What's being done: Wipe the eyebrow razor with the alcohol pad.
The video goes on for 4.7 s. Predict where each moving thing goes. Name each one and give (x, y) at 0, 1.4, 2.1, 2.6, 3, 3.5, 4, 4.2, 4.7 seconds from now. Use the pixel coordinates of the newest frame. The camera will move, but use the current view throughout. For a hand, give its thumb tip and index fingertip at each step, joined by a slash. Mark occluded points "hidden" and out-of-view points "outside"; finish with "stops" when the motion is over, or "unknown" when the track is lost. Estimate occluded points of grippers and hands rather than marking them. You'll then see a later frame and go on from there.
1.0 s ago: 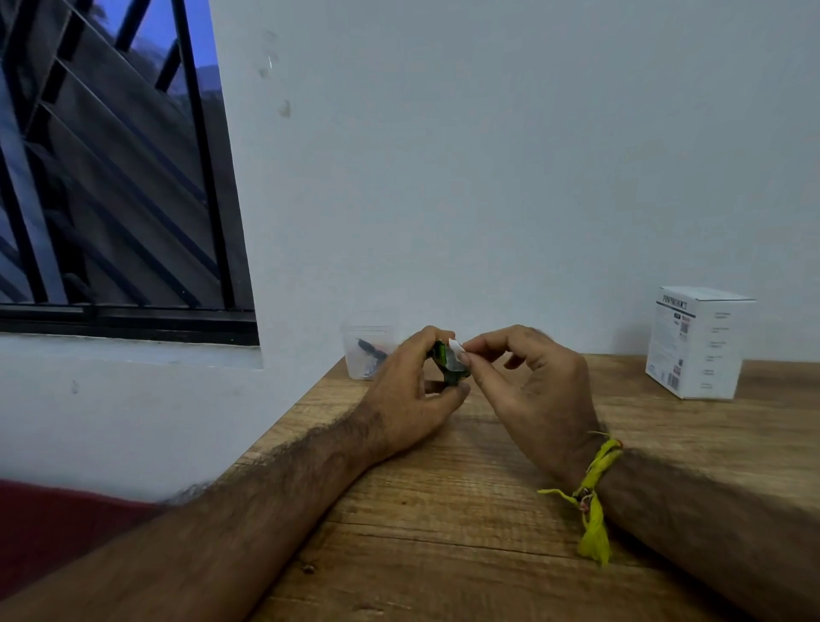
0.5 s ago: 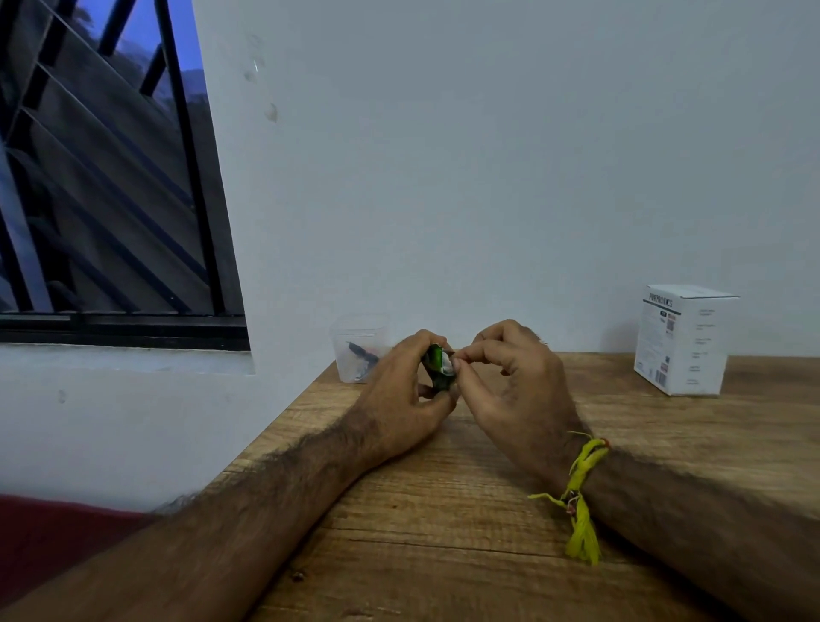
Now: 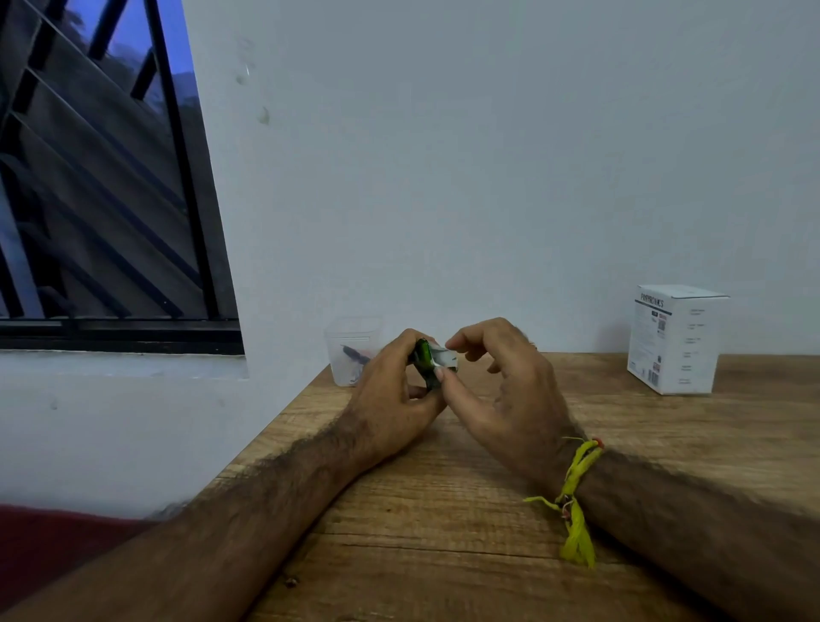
green alcohol pad packet: (430, 363) (572, 383) hidden hidden hidden hidden hidden hidden hidden
left hand: (449, 382)/(444, 357) (481, 417)/(457, 376) unknown
right hand: (446, 373)/(448, 349) (600, 395)/(607, 353) unknown

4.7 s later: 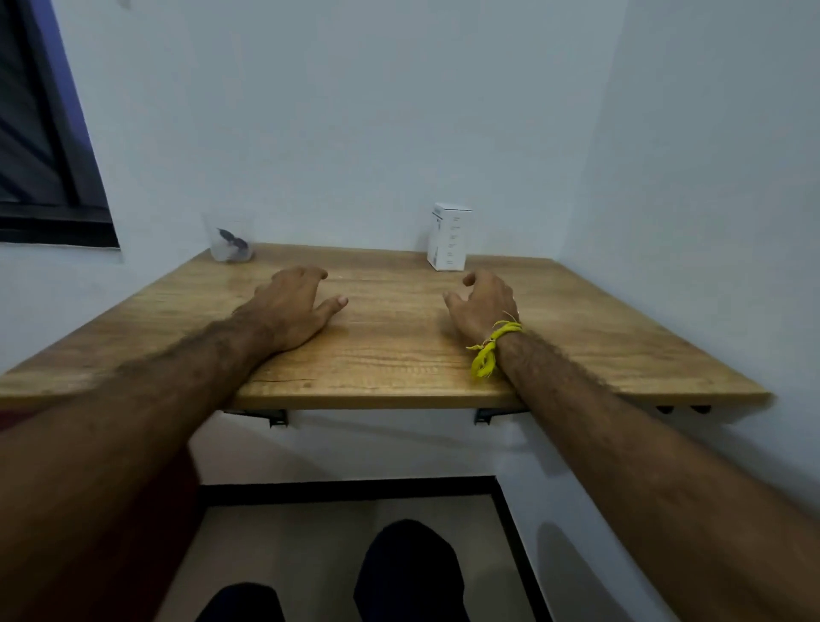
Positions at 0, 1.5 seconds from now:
left hand: (344, 297)/(323, 275) (264, 243)/(192, 196)
right hand: (448, 291)/(466, 283) (354, 256)/(366, 230)

